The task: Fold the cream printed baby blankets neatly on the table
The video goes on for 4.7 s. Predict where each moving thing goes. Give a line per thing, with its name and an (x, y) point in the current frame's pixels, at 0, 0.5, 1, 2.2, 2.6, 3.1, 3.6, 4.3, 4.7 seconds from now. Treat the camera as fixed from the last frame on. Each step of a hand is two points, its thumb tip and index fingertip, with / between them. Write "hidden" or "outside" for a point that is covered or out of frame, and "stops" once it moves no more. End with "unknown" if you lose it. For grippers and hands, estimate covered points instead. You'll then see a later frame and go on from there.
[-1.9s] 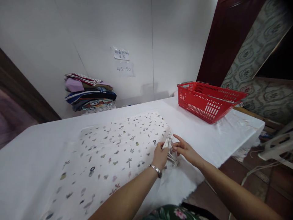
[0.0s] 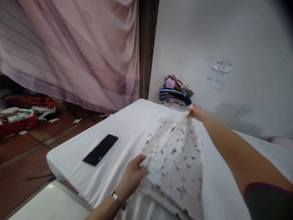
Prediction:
cream printed baby blanket: (174, 160) (166, 159) (164, 159) (171, 158) (168, 157) (166, 155) (183, 150) (187, 149) (188, 152)
left hand: (146, 171)/(150, 163) (131, 172)/(135, 163) (129, 172)/(134, 166) (153, 140)/(149, 136) (149, 140)/(145, 140) (148, 146)/(142, 148) (163, 141)/(159, 142) (159, 156)/(156, 146) (160, 161)/(157, 147)
right hand: (187, 111)/(190, 104) (163, 115)/(167, 109) (160, 116)/(163, 114) (193, 163)/(198, 158) (192, 160)/(197, 153) (191, 131)/(198, 131) (202, 124)/(210, 122) (212, 183)/(214, 172) (221, 194)/(224, 179)

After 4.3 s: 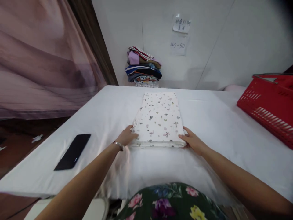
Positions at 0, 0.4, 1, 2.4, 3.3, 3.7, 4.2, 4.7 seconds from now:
cream printed baby blanket: (159, 119) (160, 121) (161, 120) (160, 122) (159, 125) (157, 124) (158, 128) (155, 127)
left hand: (137, 135)/(134, 127) (138, 138)/(133, 128) (147, 145)/(150, 142) (138, 146)/(146, 146) (126, 155)/(135, 145) (129, 135)/(132, 135) (139, 130)/(135, 132) (138, 132)/(136, 134)
right hand: (180, 135)/(182, 127) (187, 139)/(189, 129) (188, 149)/(185, 143) (176, 149)/(171, 147) (176, 160)/(171, 147) (171, 158)/(165, 144) (149, 121)/(149, 123) (139, 115)/(142, 116)

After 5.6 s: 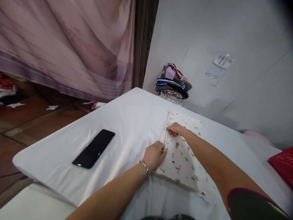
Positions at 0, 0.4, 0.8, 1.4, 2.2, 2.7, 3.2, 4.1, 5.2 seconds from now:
right hand: (167, 130)/(168, 131) (168, 127)/(169, 129) (166, 129)/(167, 130) (167, 128)/(168, 131) (165, 133)/(168, 135) (166, 134)/(167, 135) (164, 132)/(165, 134) (166, 131)/(166, 130) (167, 117)/(168, 119)

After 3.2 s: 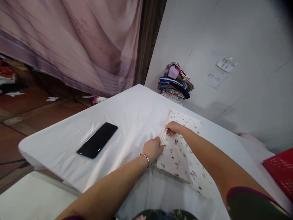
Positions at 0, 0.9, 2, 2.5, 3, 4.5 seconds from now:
right hand: (165, 130)/(165, 131) (167, 128)/(167, 128) (169, 116)/(169, 118) (169, 114)/(169, 117) (173, 112)/(173, 108) (172, 116)/(170, 115)

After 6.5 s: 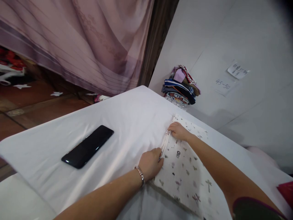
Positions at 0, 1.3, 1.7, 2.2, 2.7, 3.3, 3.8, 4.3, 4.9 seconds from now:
cream printed baby blanket: (185, 162) (196, 166) (201, 174) (202, 173) (202, 173) (201, 172) (200, 172) (201, 172) (203, 173)
left hand: (162, 159)/(160, 158) (163, 155)/(159, 158) (152, 178)/(147, 183) (151, 181)/(148, 184) (151, 179)/(147, 183) (151, 180)/(148, 185) (152, 180)/(148, 183) (153, 180)/(150, 178) (159, 180)/(154, 178)
right hand: (173, 133)/(167, 132) (172, 194)/(168, 178) (162, 192)/(160, 188) (164, 185)/(160, 187) (164, 181)/(162, 186) (163, 177)/(159, 180) (158, 181)/(156, 183) (163, 178)/(161, 187) (160, 184)/(155, 181)

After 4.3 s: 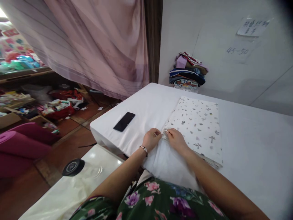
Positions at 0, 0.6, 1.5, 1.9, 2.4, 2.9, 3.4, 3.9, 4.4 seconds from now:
right hand: (167, 132)/(167, 137) (165, 135)/(162, 135) (165, 135)/(163, 133) (170, 131)/(167, 129) (170, 132)/(169, 128) (167, 134)/(167, 130) (171, 132)/(171, 128) (170, 133)/(170, 128) (167, 135)/(166, 131)

